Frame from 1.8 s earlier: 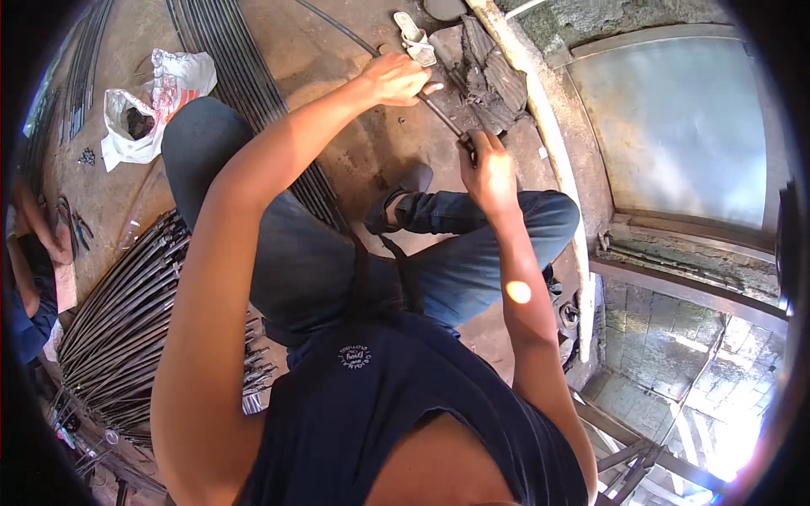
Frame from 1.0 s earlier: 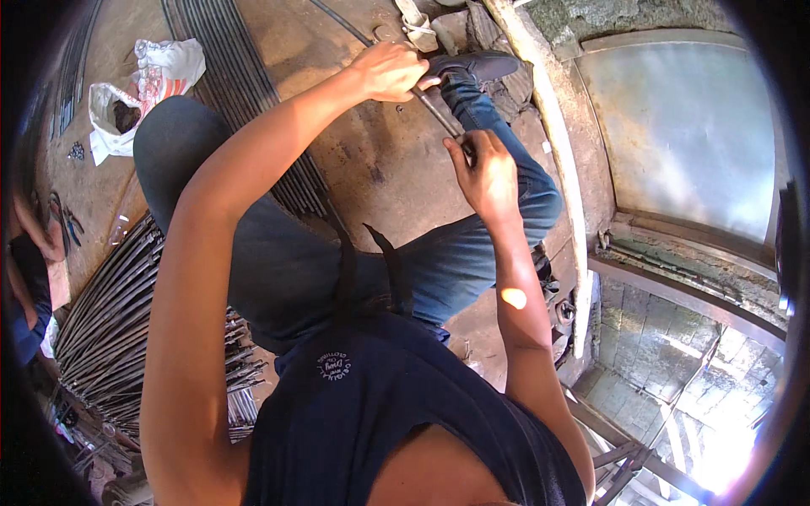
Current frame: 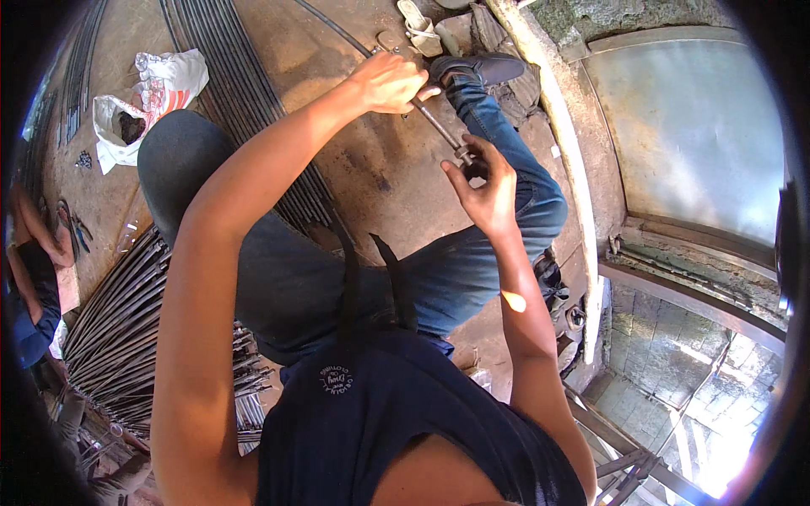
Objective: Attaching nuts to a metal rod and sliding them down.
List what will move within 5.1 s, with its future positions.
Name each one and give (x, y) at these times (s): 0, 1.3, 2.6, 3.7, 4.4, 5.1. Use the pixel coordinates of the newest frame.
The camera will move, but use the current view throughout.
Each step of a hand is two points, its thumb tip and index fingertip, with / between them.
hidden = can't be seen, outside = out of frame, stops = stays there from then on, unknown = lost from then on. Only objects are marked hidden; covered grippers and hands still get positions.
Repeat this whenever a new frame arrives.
metal hex nut: (462, 152) (459, 153) (458, 157) (448, 165) stops
left hand: (428, 93)/(407, 84) (428, 98)/(407, 87) (425, 103)/(404, 93) stops
right hand: (450, 162)/(463, 148) (448, 156)/(464, 152) (446, 158)/(459, 164) (446, 150)/(445, 176) (442, 158)/(446, 172) (447, 158)/(453, 156)

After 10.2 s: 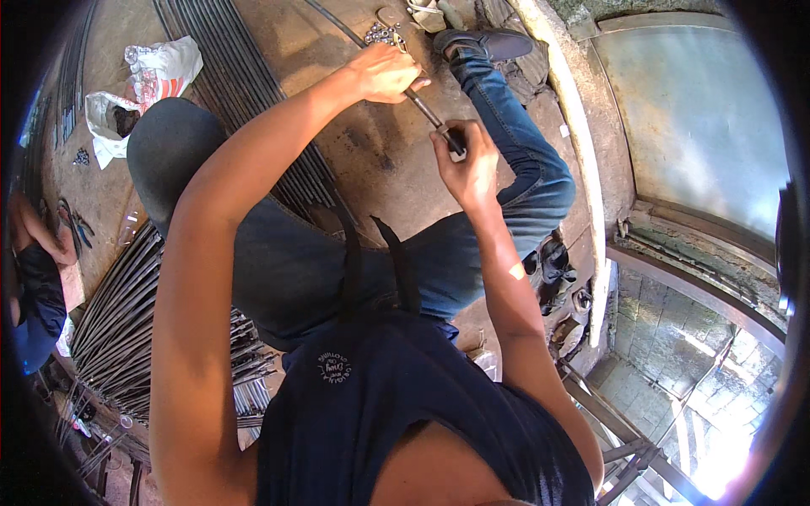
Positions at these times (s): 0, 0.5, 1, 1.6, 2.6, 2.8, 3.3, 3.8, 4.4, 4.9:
long dark metal rod: (358, 42) (358, 41) (359, 42) (359, 43) outside (364, 7) outside stops
metal hex nut: (443, 129) (442, 128) (441, 128) (439, 127) (453, 89) (460, 113) (450, 82) stops
metal hex nut: hidden hidden hidden hidden hidden hidden (473, 93) (500, 120) (497, 115) (493, 120)
left hand: (423, 85)/(400, 76) (424, 85)/(401, 76) (422, 85)/(400, 76) (422, 87)/(401, 77) (423, 38)/(403, 28) (426, 52)/(412, 42) (424, 31)/(417, 22) (432, 27)/(413, 22) stops
right hand: (437, 129)/(450, 124) (427, 140)/(448, 130) (446, 124)/(450, 128) (429, 138)/(444, 130) (391, 98)/(397, 81) (395, 104)/(400, 92) (462, 102)/(471, 85) (490, 132)/(508, 111) (490, 126)/(505, 115) (494, 123)/(506, 117)

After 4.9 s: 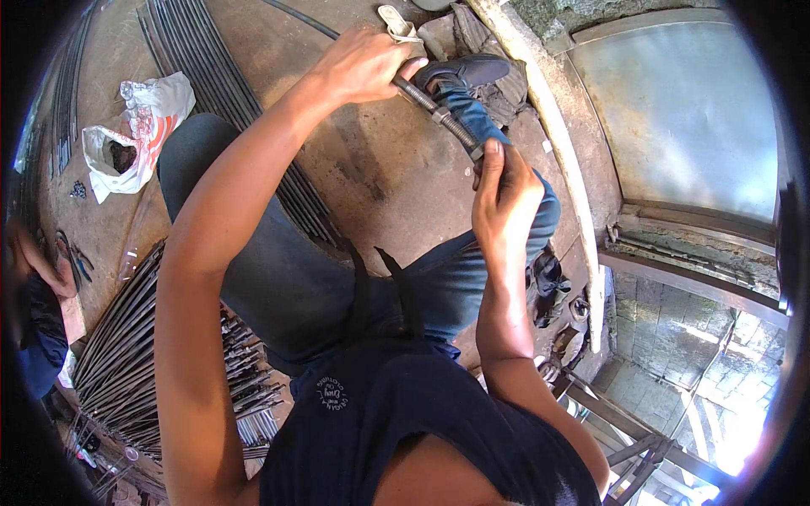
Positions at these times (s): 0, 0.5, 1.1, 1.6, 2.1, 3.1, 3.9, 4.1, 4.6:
right hand: (478, 154)/(489, 148) (485, 154)/(491, 154) (475, 152)/(485, 149) (462, 157)/(479, 149) (465, 148)/(480, 136) (455, 166)/(469, 141) (459, 156)/(479, 134) (456, 159)/(476, 139) (453, 155)/(481, 125)

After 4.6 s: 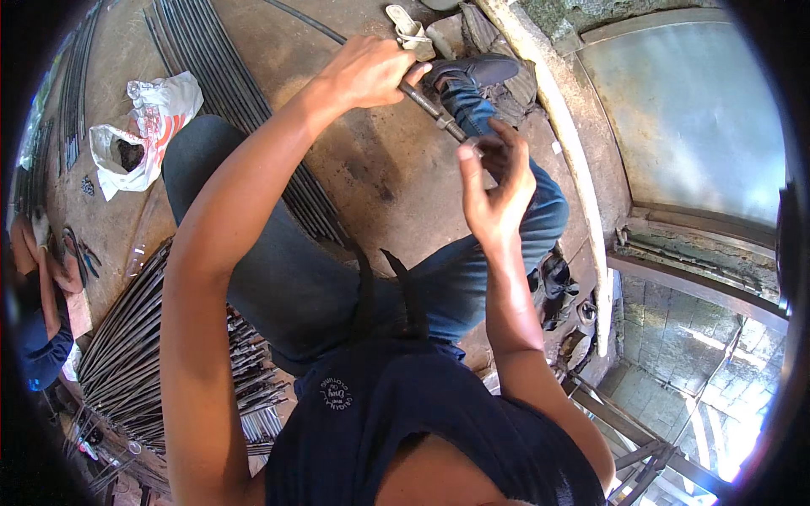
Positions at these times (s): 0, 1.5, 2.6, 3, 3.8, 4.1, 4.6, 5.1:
long dark metal rod: (339, 39) (344, 44) (345, 49) stops
metal hex nut: (471, 145) (466, 145) (460, 149) (462, 149) (455, 150) stops
left hand: (422, 72)/(397, 69) (419, 76)/(392, 76) (420, 82)/(397, 81) (418, 84)/(399, 82) stops
right hand: (459, 155)/(488, 125) (455, 157)/(465, 147) (456, 146)/(469, 159) (443, 153)/(465, 155) (450, 150)/(459, 159) (452, 148)/(460, 156) (445, 158)/(465, 147) (449, 150)/(464, 147)

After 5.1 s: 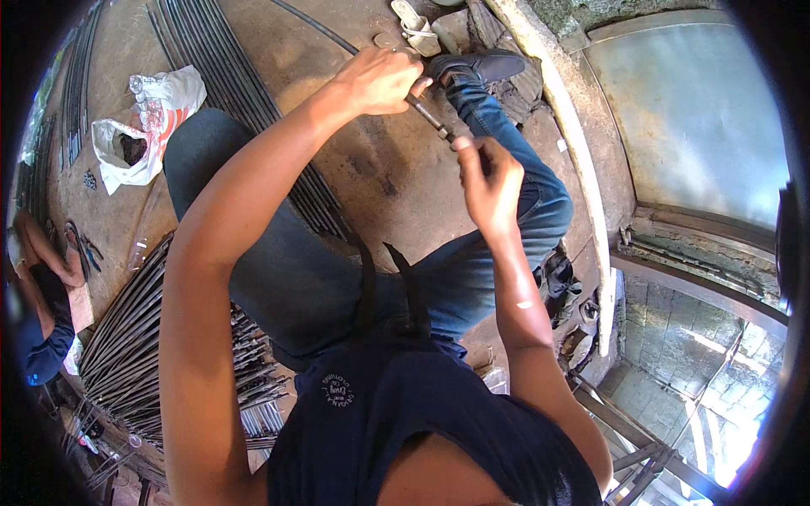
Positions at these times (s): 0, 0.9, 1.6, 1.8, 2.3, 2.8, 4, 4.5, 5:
long dark metal rod: (351, 48) (351, 49) (350, 50) (351, 49) (351, 50) (351, 52) hidden hidden outside
right hand: (453, 146)/(468, 143) (449, 147)/(471, 130) (449, 146)/(463, 143) (456, 138)/(466, 141) (446, 144)/(461, 134) (447, 145)/(467, 127) (383, 74)/(384, 70) (181, 81)/(191, 40) (232, 54)/(257, 78)

